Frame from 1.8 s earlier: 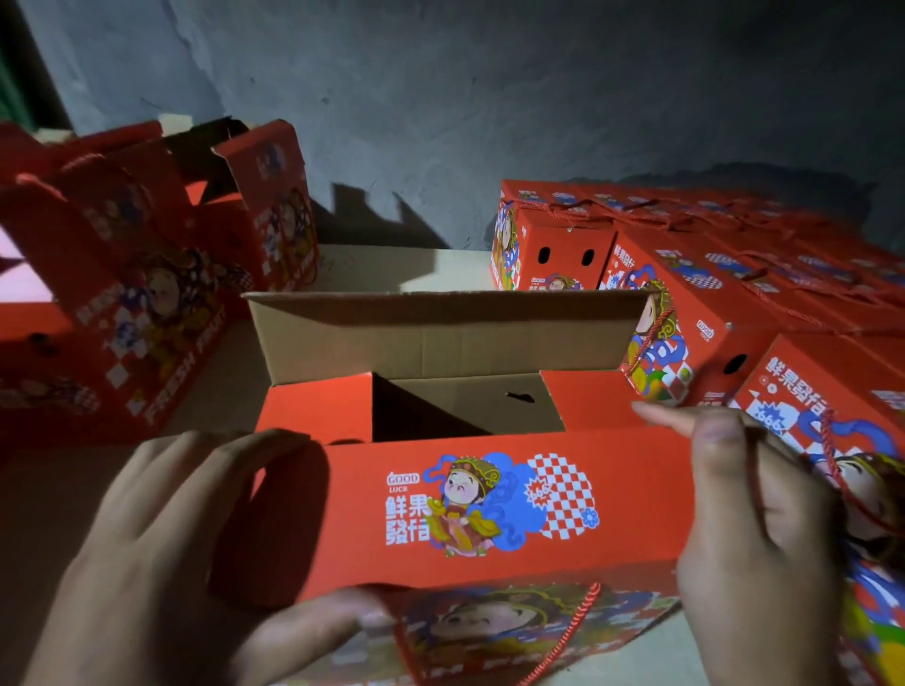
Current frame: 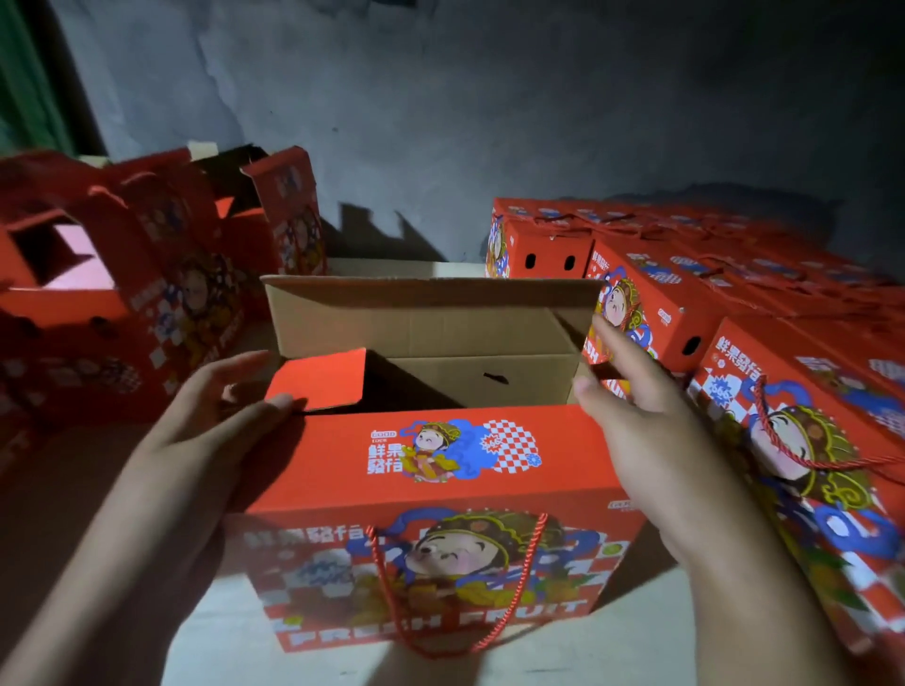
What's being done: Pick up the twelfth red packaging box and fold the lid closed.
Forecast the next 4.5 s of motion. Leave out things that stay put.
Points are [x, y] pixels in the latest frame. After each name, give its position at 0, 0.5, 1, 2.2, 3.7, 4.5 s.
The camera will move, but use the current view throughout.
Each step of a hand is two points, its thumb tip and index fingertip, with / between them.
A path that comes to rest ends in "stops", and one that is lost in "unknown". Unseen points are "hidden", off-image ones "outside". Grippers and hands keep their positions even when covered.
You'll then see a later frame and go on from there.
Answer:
red fruit gift box with rope handles: hidden hidden [442, 488] [449, 474] [450, 433] hidden

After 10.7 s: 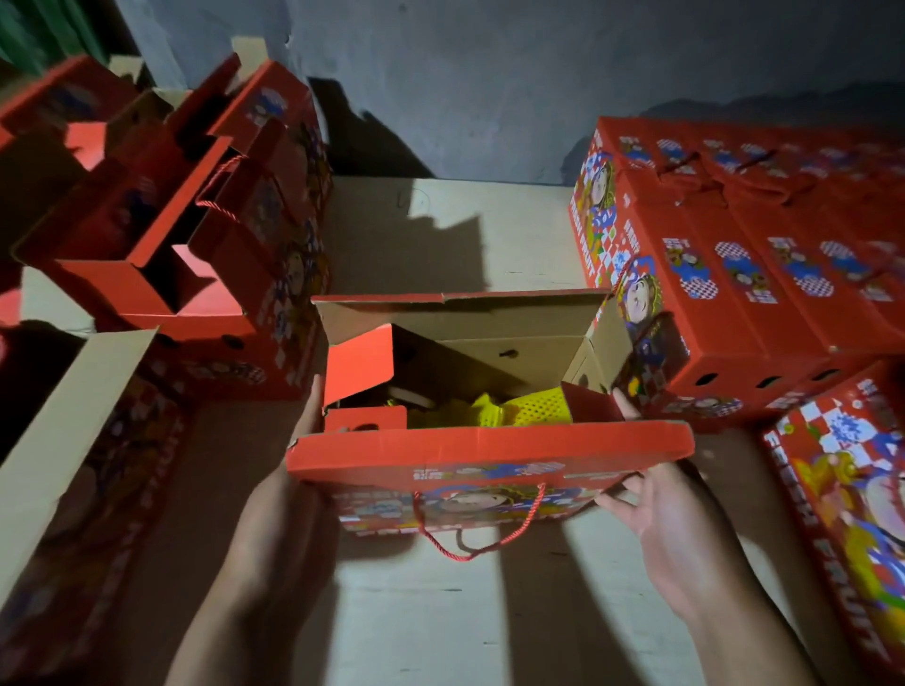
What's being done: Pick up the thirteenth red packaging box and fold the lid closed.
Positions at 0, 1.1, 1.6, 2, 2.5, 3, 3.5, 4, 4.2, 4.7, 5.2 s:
red fruit gift box with rope handles: [474, 431] hidden hidden hidden [497, 434] [493, 428] stops

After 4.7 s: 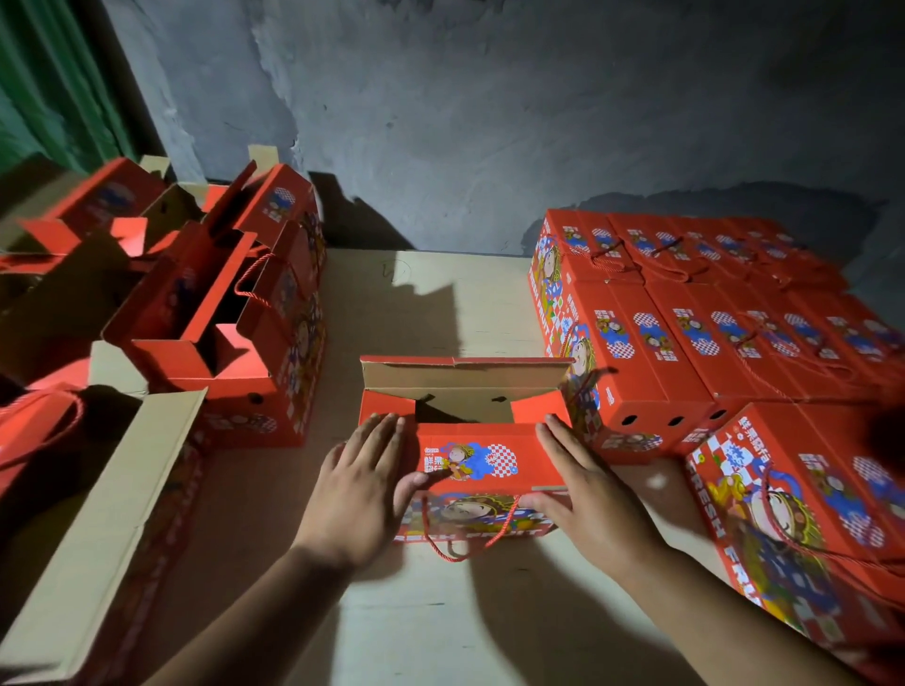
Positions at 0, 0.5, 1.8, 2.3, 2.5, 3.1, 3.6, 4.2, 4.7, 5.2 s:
left hand: [419, 467]/[398, 420] [437, 491]/[389, 436] [414, 435]/[411, 404] [421, 423]/[421, 428] [418, 426]/[423, 423] [421, 427]/[424, 424] [418, 420]/[429, 407] [380, 420]/[364, 409] [403, 429]/[388, 393] [437, 428]/[411, 395]
right hand: [521, 495]/[539, 420] [520, 493]/[537, 426] [541, 449]/[536, 406] [524, 417]/[513, 393] [525, 413]/[508, 396] [517, 407]/[516, 415] [523, 407]/[506, 406] [551, 409]/[540, 400] [575, 418]/[555, 395] [557, 394]/[547, 383]

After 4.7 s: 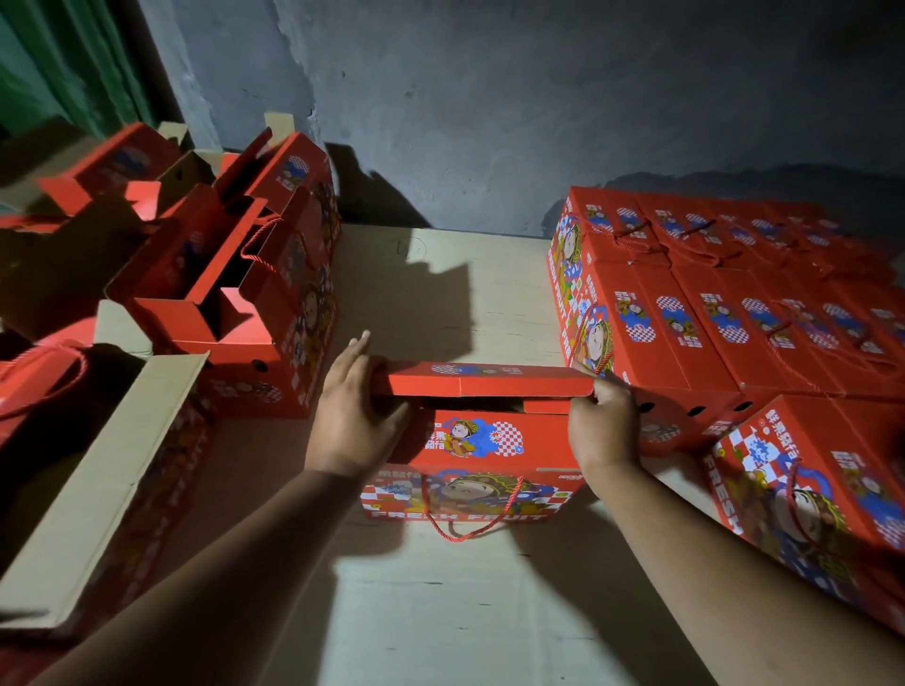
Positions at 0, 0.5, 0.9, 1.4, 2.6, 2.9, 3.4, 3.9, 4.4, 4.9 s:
left hand: [406, 402]/[392, 366] [440, 403]/[416, 368] [442, 400]/[419, 348] [442, 396]/[435, 346] [376, 380]/[404, 385] [383, 387]/[403, 392] [381, 385]/[405, 393] [352, 373]/[398, 378] [306, 426]/[349, 394] [393, 371]/[400, 370]
right hand: [587, 401]/[567, 377] [569, 374]/[559, 363] [528, 407]/[522, 358] [527, 406]/[517, 354] [569, 372]/[584, 371] [567, 372]/[593, 373] [565, 375]/[581, 381] [602, 374]/[562, 377] [626, 357]/[587, 377] [567, 374]/[577, 378]

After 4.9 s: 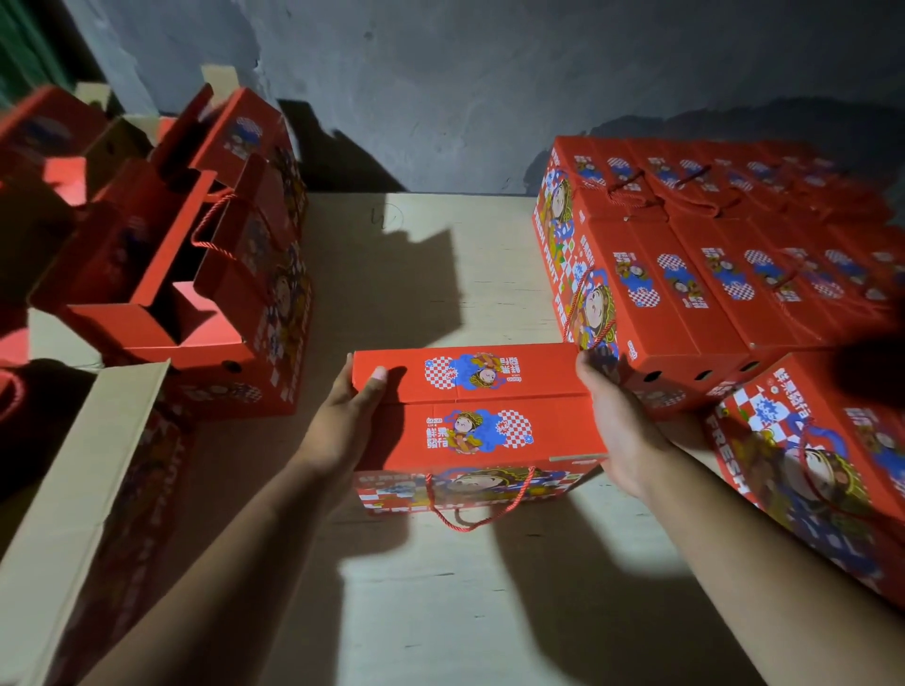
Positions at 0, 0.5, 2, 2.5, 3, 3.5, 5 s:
red fruit gift box with rope handles: [475, 426] [475, 425] [513, 463] [535, 464] [541, 469] [520, 490] [627, 554]
left hand: [383, 364]/[390, 360] [375, 447]/[339, 439] [425, 402]/[406, 391] [417, 327]/[420, 285] [390, 311]/[392, 265] [366, 399]/[377, 382] [654, 619]/[599, 552]
right hand: [573, 351]/[580, 352] [559, 347]/[550, 337] [585, 420]/[591, 420] [661, 324]/[652, 287] [693, 293]/[680, 251] [642, 388]/[633, 374] [712, 589]/[696, 559]

